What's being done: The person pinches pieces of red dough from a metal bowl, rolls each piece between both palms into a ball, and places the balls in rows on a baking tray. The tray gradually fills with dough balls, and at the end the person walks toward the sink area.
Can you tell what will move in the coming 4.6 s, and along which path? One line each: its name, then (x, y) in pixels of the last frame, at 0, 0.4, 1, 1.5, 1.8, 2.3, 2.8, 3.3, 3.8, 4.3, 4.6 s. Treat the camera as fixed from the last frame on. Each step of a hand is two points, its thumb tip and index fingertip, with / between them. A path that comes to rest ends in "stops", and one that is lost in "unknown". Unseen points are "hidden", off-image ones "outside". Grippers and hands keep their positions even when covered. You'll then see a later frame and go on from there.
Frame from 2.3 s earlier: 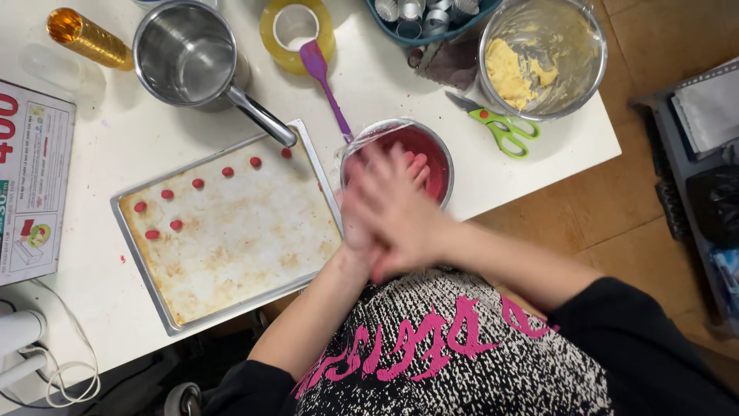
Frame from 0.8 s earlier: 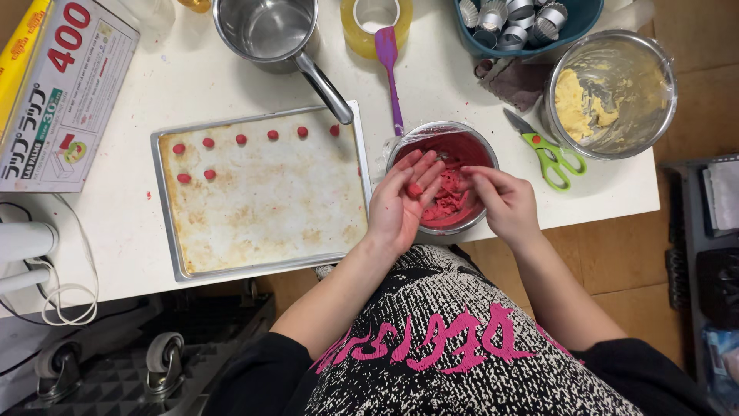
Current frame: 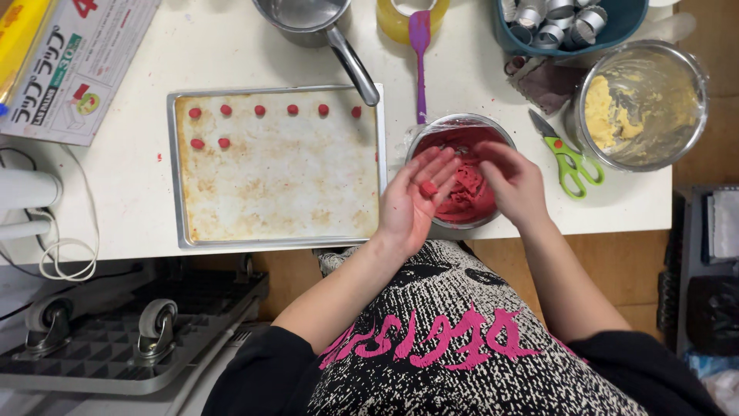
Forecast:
small red dough ball: (428, 187) hidden hidden hidden hidden hidden hidden hidden hidden hidden (168, 192)
left hand: (415, 159)/(437, 150) (445, 166)/(475, 155) (428, 156)/(455, 143) (388, 165)/(412, 149) (349, 165)/(383, 141) (283, 160)/(335, 144) (221, 164)/(272, 141) (205, 166)/(266, 145) (202, 159)/(269, 148) (203, 160)/(269, 157) (223, 154)/(270, 151)
right hand: (481, 165)/(479, 143) (447, 266)/(422, 174) (429, 206)/(406, 126) (386, 206)/(366, 142) (362, 237)/(313, 166) (277, 209)/(254, 132) (204, 238)/(186, 153) (185, 273)/(155, 186) (168, 279)/(131, 191) (157, 249)/(133, 159) (258, 219)/(252, 181)

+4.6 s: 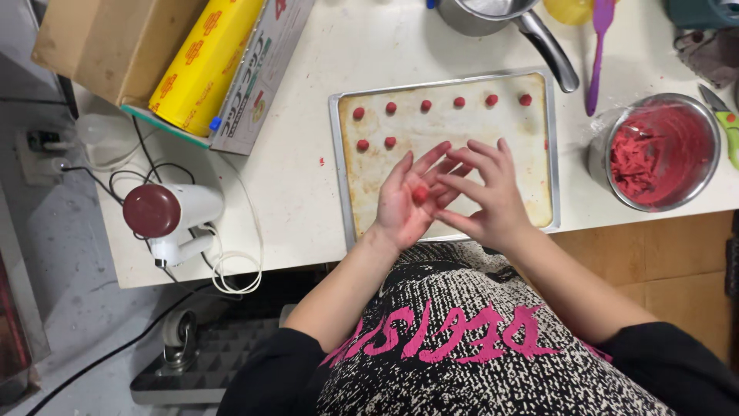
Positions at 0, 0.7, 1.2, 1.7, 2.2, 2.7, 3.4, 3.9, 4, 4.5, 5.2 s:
small red dough ball: (419, 194) (424, 165) (428, 141) stops
left hand: (407, 152)/(450, 145) (368, 178)/(397, 177) (356, 169)/(386, 165) (360, 177)/(388, 172) (409, 195)/(416, 205) (585, 199)/(588, 197) (628, 190)/(641, 164) (559, 190)/(561, 185) (540, 186)/(541, 185) (541, 203)/(542, 212) outside/(720, 247)
right hand: (439, 215)/(441, 177) (427, 182)/(428, 168) (431, 167)/(435, 145) (434, 171)/(444, 130) (521, 221)/(524, 209) (678, 175)/(666, 182) (666, 159)/(660, 147) (613, 167)/(614, 160) (601, 171)/(596, 174) (726, 172)/(701, 184) outside

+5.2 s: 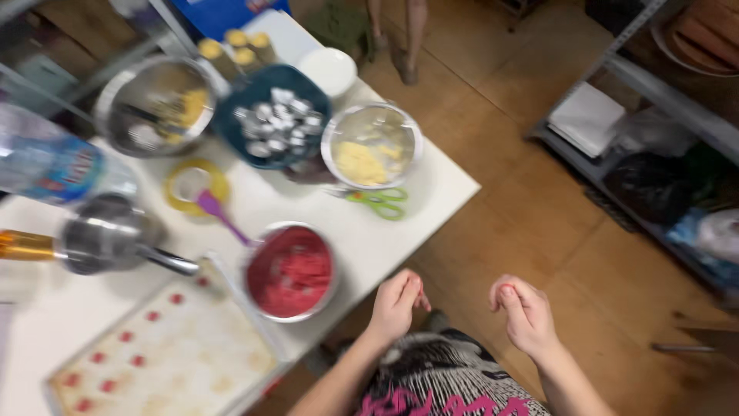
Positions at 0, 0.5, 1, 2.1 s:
left hand: (419, 277)/(422, 292) (501, 200)/(506, 210) (536, 60)/(542, 70) outside
right hand: (503, 287)/(497, 303) (565, 212)/(558, 213) (622, 90)/(614, 101) outside

